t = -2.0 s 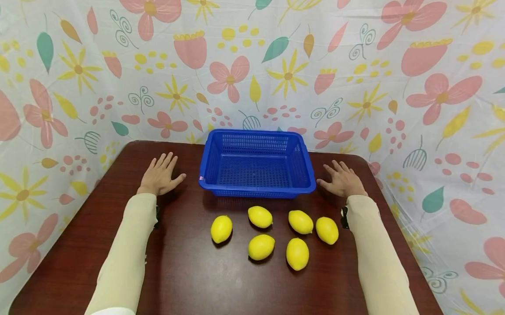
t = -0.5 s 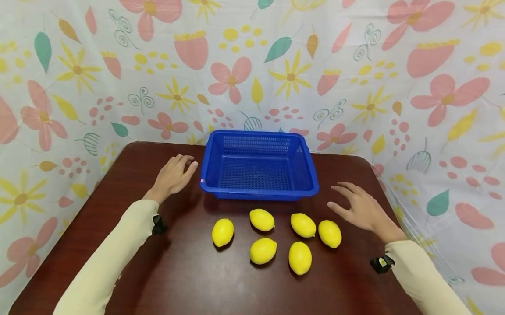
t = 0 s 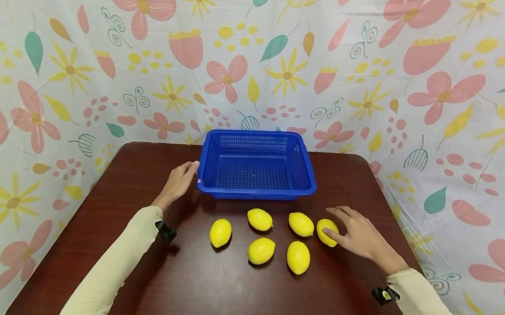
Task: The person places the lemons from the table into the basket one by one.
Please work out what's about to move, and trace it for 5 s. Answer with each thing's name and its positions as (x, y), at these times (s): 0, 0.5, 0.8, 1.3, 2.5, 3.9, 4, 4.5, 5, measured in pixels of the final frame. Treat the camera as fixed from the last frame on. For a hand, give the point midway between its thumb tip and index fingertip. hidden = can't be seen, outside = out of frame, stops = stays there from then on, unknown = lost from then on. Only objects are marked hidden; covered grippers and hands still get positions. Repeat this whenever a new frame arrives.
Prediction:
yellow lemon: (327, 232) (328, 231) (328, 231) (335, 226) (297, 152) (271, 157) stops
right hand: (333, 220) (332, 226) (332, 227) (341, 221) (301, 152) (278, 159) (278, 159) (279, 148) (301, 152)

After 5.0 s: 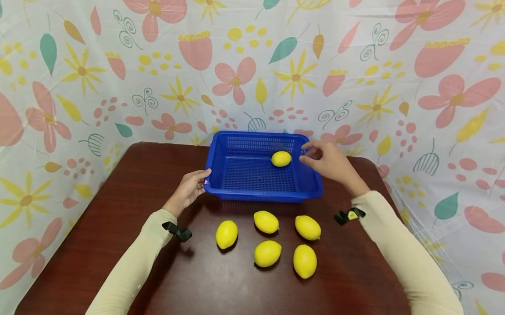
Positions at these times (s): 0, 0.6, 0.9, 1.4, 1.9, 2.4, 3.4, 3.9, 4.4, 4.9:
yellow lemon: (308, 227) (308, 227) (308, 227) (308, 226) (308, 226) (310, 225) (304, 182) (289, 165) (272, 155) (262, 155)
right hand: (308, 154) (319, 212) (318, 218) (313, 223) (313, 225) (315, 223) (308, 182) (292, 165) (276, 156) (267, 157)

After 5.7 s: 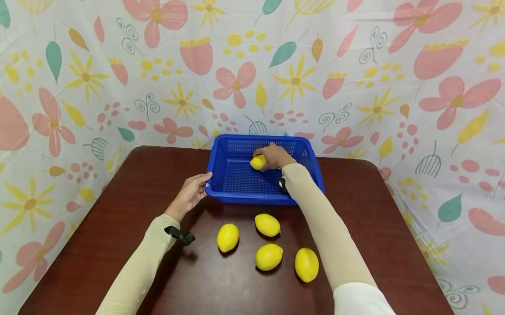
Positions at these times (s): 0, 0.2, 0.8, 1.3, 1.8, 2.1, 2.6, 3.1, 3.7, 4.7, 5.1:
yellow lemon: (306, 264) (306, 264) (306, 264) (306, 264) (306, 264) (306, 264) (306, 264) (306, 263) (306, 263) (311, 217) (310, 187)
right hand: (265, 163) (264, 161) (271, 146) (283, 179) (287, 215) (296, 234) (307, 254) (310, 256) (308, 257) (312, 211) (312, 183)

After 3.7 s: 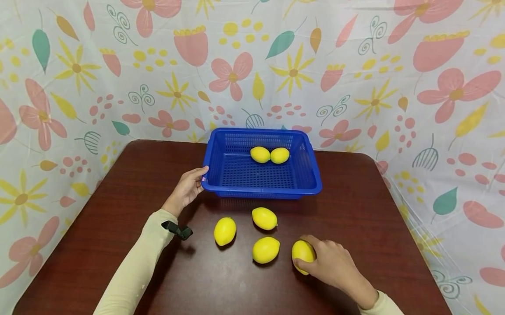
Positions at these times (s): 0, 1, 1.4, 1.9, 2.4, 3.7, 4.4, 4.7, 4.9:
yellow lemon: (303, 256) (308, 211) (307, 181) (298, 160) (288, 156) (282, 166) stops
right hand: (305, 251) (310, 205) (310, 177) (300, 157) (289, 154) (285, 167) (282, 161) (285, 156) (288, 157)

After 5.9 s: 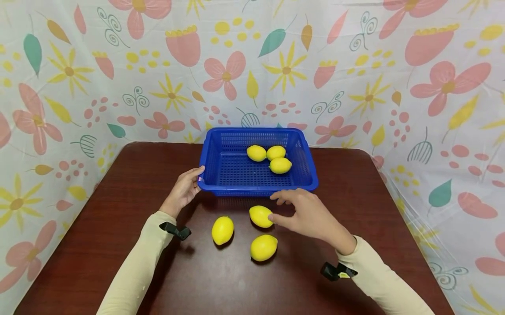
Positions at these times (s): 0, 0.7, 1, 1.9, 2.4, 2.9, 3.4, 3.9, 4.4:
yellow lemon: (264, 248) (264, 248) (264, 247) (264, 249) (268, 236) (264, 204) (259, 170) (249, 149) (240, 145)
right hand: (278, 209) (272, 243) (270, 245) (267, 250) (271, 236) (269, 206) (263, 170) (254, 151) (245, 147)

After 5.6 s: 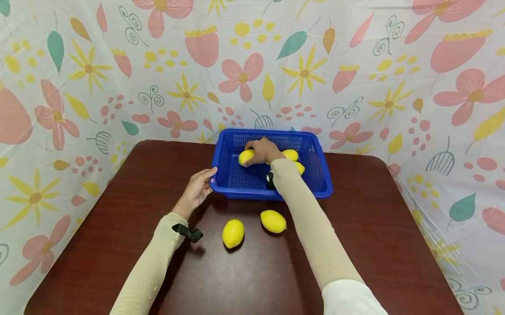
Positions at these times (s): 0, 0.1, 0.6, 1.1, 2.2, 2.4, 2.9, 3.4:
right hand: (253, 157) (253, 157) (258, 141) (272, 148) (281, 219) stops

